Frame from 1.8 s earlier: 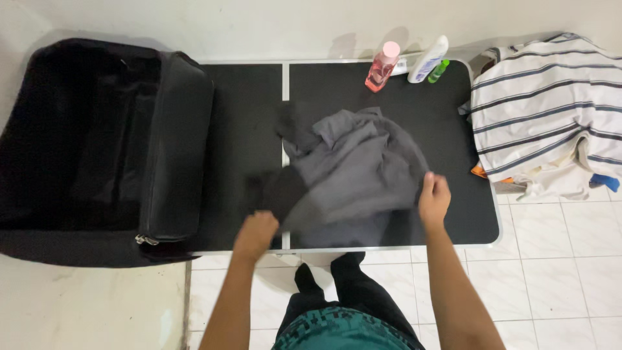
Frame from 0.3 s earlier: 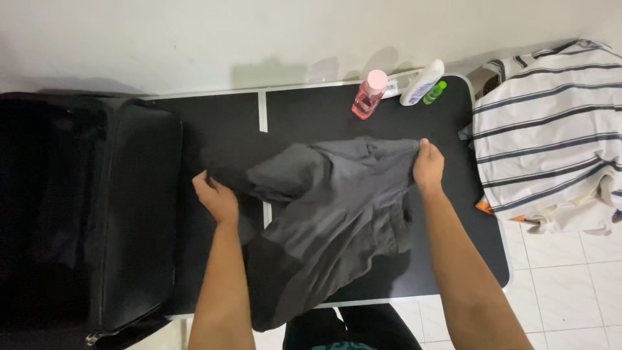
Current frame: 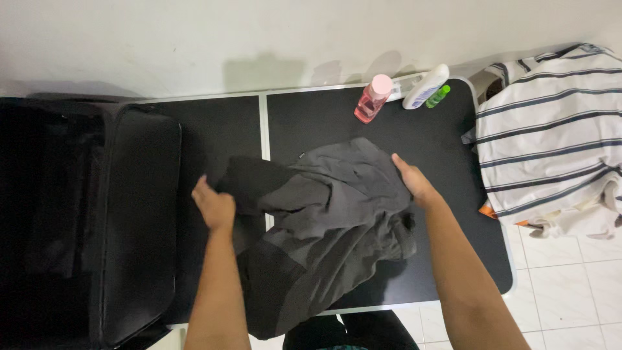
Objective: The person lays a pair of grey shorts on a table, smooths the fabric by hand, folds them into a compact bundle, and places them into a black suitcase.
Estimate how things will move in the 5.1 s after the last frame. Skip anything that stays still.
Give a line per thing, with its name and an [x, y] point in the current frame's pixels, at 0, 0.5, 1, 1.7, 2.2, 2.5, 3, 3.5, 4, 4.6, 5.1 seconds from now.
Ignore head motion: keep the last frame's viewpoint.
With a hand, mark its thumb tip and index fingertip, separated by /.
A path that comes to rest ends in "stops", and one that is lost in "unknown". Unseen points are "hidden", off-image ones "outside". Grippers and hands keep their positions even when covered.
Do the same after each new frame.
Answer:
grey shorts with black panels: [321, 220] [322, 222] [318, 219] [324, 206] [323, 202] [320, 205] [320, 202] [316, 202] [317, 207] [319, 215] [316, 212]
left hand: [219, 194]/[206, 176] [276, 172]/[271, 164] [270, 159]/[270, 153] [254, 148]/[249, 133] [246, 166]/[209, 161] [232, 169]/[221, 162] [236, 181]/[200, 174] [227, 190]/[207, 194] [246, 177]/[234, 183] [243, 178]/[236, 154] [233, 150]/[227, 153]
right hand: [396, 157]/[388, 171] [381, 159]/[381, 146] [353, 152]/[366, 139] [394, 124]/[393, 124] [378, 148]/[393, 152] [388, 147]/[401, 150] [396, 146]/[408, 138] [335, 220]/[345, 198] [347, 158]/[349, 145] [349, 147]/[343, 137] [348, 124]/[352, 118]

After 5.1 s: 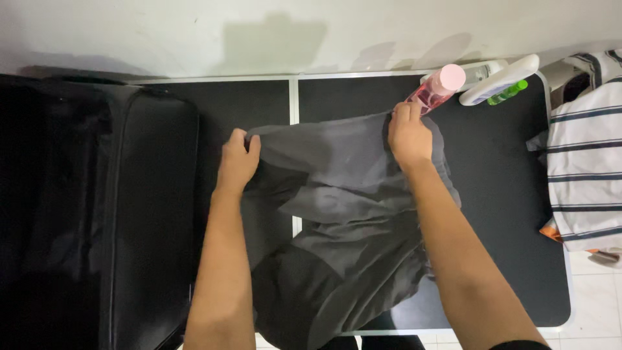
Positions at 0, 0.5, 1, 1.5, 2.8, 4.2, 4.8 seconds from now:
grey shorts with black panels: [348, 216] [351, 216] [349, 214] [351, 209] [351, 208] [361, 218] [365, 224]
left hand: [256, 139]/[248, 140] [254, 135]/[257, 132] [268, 167]/[254, 162] [237, 121]/[200, 101] [243, 187]/[233, 181] [270, 176]/[266, 151] [271, 143]/[270, 128]
right hand: [393, 116]/[398, 109] [393, 119]/[399, 113] [394, 117]/[399, 113] [373, 135]/[384, 117] [370, 207]/[383, 178] [374, 174]/[384, 143] [379, 123]/[371, 100]

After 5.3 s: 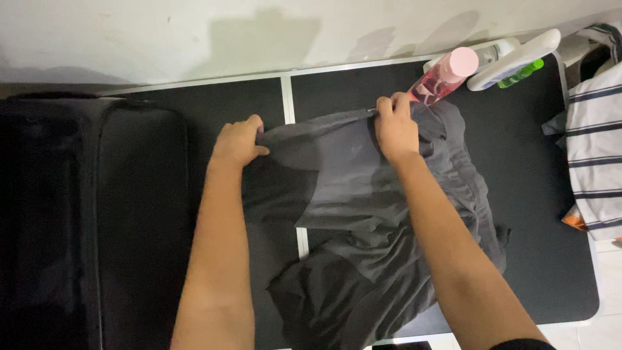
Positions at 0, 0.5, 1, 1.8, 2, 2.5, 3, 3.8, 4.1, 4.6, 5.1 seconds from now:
grey shorts with black panels: [369, 224] [369, 223] [369, 223] [366, 212] [356, 207] [362, 212] [357, 209] [361, 210] [362, 212] [355, 213] [354, 220]
left hand: [265, 152]/[257, 134] [287, 156]/[280, 123] [303, 176]/[283, 146] [293, 261]/[287, 255] [263, 247]/[258, 236] [332, 318]/[319, 287] [308, 307]/[296, 315] [283, 283]/[258, 269] [282, 296]/[263, 271] [251, 296]/[241, 303] [240, 304]/[233, 303]
right hand: [379, 116]/[381, 103] [333, 159]/[348, 125] [349, 178]/[364, 147] [407, 239]/[430, 209] [406, 247]/[437, 212] [401, 275]/[413, 244] [425, 278]/[432, 271] [438, 284]/[441, 276] [435, 284]/[436, 273] [453, 264]/[457, 255] [459, 293]/[462, 283]

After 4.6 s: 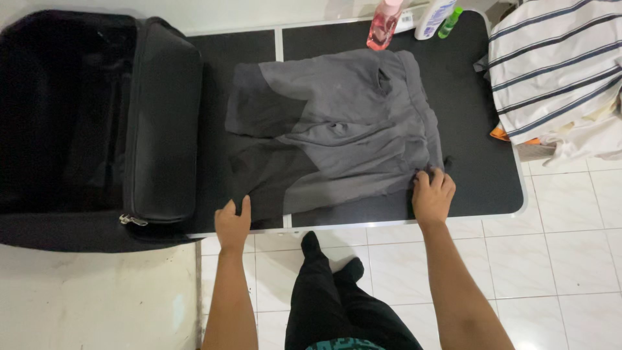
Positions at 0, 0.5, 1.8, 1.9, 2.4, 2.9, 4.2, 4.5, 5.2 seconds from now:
grey shorts with black panels: [335, 134] [334, 141] [340, 146] [341, 144] [342, 141] [342, 141] [346, 144] [348, 144] [343, 140]
left hand: [248, 200]/[240, 209] [238, 215]/[234, 217] [297, 145]/[292, 123] [296, 149]/[291, 123] [283, 110]/[271, 88] [275, 87]/[265, 59] [250, 82]/[244, 77] [253, 72]/[249, 61] [300, 152]/[286, 126]
right hand: [417, 182]/[420, 175] [420, 202]/[424, 196] [358, 163]/[360, 155] [360, 161]/[363, 156] [354, 123]/[366, 95] [347, 105]/[356, 79] [356, 96]/[366, 73] [355, 98]/[365, 74] [374, 140]/[387, 118]

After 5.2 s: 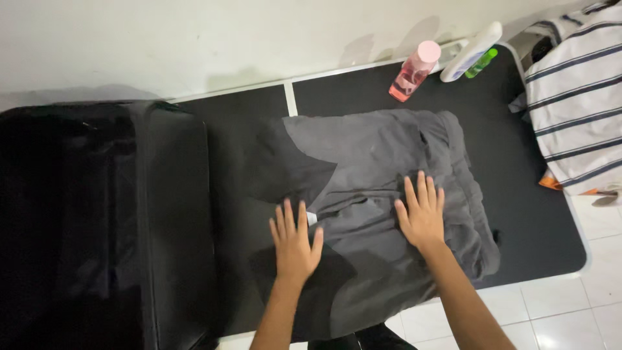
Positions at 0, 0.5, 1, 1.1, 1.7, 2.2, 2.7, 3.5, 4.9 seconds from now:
grey shorts with black panels: [369, 210] [369, 210] [369, 210] [364, 213] [371, 221] [368, 203] [365, 170] [374, 194] [374, 194]
left hand: [319, 230]/[299, 203] [300, 248]/[285, 222] [308, 332]/[319, 290] [303, 330]/[315, 294] [280, 329]/[281, 313] [256, 244]/[258, 227] [262, 144]/[261, 137] [323, 168]/[304, 138] [302, 212]/[287, 185]
right hand: [397, 202]/[407, 176] [412, 246]/[425, 214] [458, 287]/[450, 264] [465, 284]/[458, 266] [484, 279]/[474, 265] [493, 213]/[489, 202] [478, 137]/[480, 133] [396, 167]/[405, 141] [409, 194]/[415, 168]

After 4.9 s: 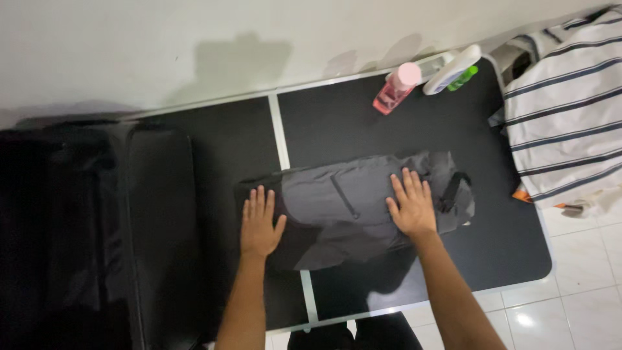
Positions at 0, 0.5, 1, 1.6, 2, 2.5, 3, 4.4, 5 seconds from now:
grey shorts with black panels: [352, 211] [352, 211] [352, 211] [352, 211] [352, 211] [352, 211] [352, 211] [345, 225] [342, 228]
left hand: [284, 216]/[269, 189] [320, 217]/[310, 190] [288, 214]/[275, 189] [302, 211]/[292, 184] [288, 221]/[271, 196] [308, 206]/[301, 181] [302, 205]/[288, 179] [251, 241]/[236, 241] [251, 251]/[245, 245]
right hand: [389, 199]/[395, 173] [353, 207]/[357, 182] [386, 193]/[396, 169] [376, 195]/[382, 166] [390, 186]/[394, 160] [371, 205]/[380, 177] [386, 225]/[405, 202] [267, 181]/[242, 186] [261, 178]/[253, 178]

